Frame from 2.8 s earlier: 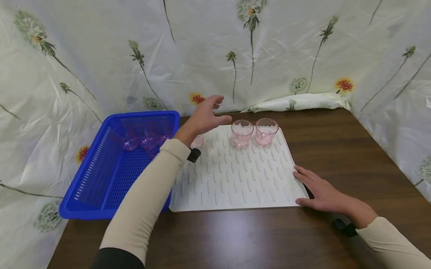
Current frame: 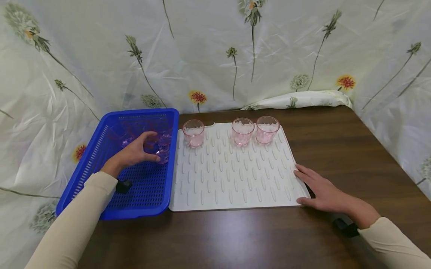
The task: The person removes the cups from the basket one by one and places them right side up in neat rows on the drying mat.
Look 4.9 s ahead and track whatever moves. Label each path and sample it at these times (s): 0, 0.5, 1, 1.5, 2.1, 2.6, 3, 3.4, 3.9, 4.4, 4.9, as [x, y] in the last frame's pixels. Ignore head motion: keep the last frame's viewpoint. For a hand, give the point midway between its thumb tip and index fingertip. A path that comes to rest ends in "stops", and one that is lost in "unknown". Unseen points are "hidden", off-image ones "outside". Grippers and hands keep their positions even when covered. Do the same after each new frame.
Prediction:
pink translucent cup: [158, 150] [158, 150] [148, 145] [158, 111] [212, 106] [220, 112] [222, 116] [222, 121] [221, 127] [221, 130] [219, 131]
left hand: [169, 145] [169, 146] [161, 139] [169, 108] [221, 103] [226, 107] [230, 111] [229, 115] [228, 122] [227, 126] [225, 127]

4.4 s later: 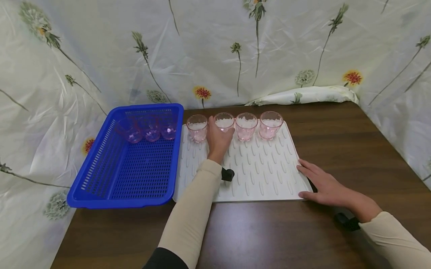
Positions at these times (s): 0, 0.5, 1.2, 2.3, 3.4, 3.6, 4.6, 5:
left hand: [230, 121] [229, 122] [229, 119] [201, 92] [145, 103] [131, 114] [138, 121] [138, 126]

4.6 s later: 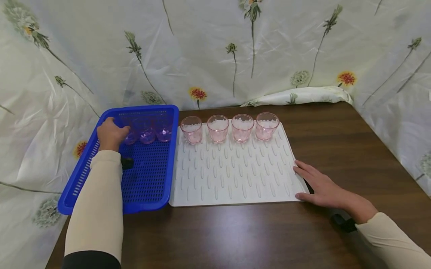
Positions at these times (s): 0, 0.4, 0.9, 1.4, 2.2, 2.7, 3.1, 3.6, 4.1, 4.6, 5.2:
pink translucent cup: [146, 131] [146, 131] [146, 131] [146, 131] [141, 134] [141, 133] [141, 133] [120, 114] [161, 87] [201, 91] [211, 132]
pink translucent cup: [127, 132] [126, 133] [127, 134] [126, 136] [154, 151] stops
left hand: [132, 123] [132, 128] [132, 129] [133, 131] [148, 132] [148, 129] [148, 130] [128, 106] [169, 81] [207, 86] [219, 125]

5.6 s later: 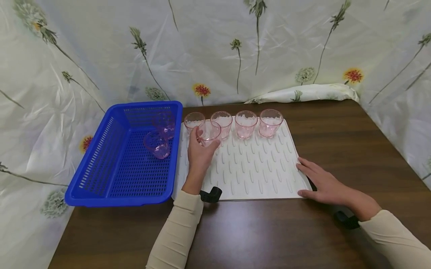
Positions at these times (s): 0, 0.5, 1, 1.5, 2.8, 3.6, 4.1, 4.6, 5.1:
pink translucent cup: [209, 134] [209, 139] [208, 141] stops
pink translucent cup: [158, 145] [158, 145] [158, 145] [158, 145] [158, 145] [158, 145] [157, 146] [146, 139] [138, 134]
left hand: [217, 133] [216, 137] [216, 139] [215, 140] [176, 106] [163, 128] [169, 141] [157, 133] [147, 129]

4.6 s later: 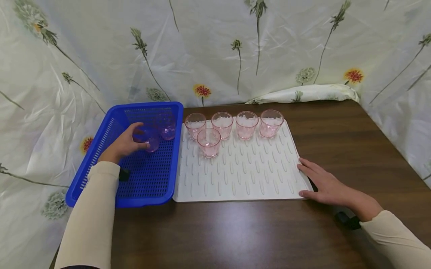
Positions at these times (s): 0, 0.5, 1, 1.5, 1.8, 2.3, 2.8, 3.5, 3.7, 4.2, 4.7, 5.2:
pink translucent cup: [147, 140] [139, 135] [139, 135] [139, 109] [155, 90] [212, 86] [246, 116] [245, 136] [245, 137] [241, 139] [239, 140] [238, 140]
left hand: [158, 134] [148, 129] [147, 128] [149, 103] [166, 85] [222, 83] [254, 113] [251, 133] [251, 134] [247, 135] [244, 137] [243, 139]

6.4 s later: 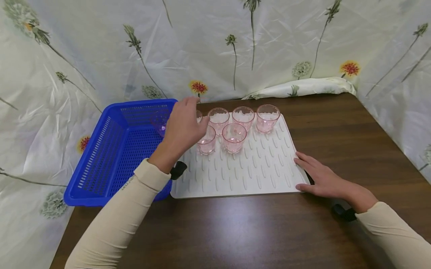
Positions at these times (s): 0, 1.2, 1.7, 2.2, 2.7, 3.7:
pink translucent cup: [160, 125] [160, 125] [162, 125] [163, 124] [160, 119] [222, 85]
left hand: [213, 110] [158, 128] [163, 126] [173, 119] [170, 114] [232, 82]

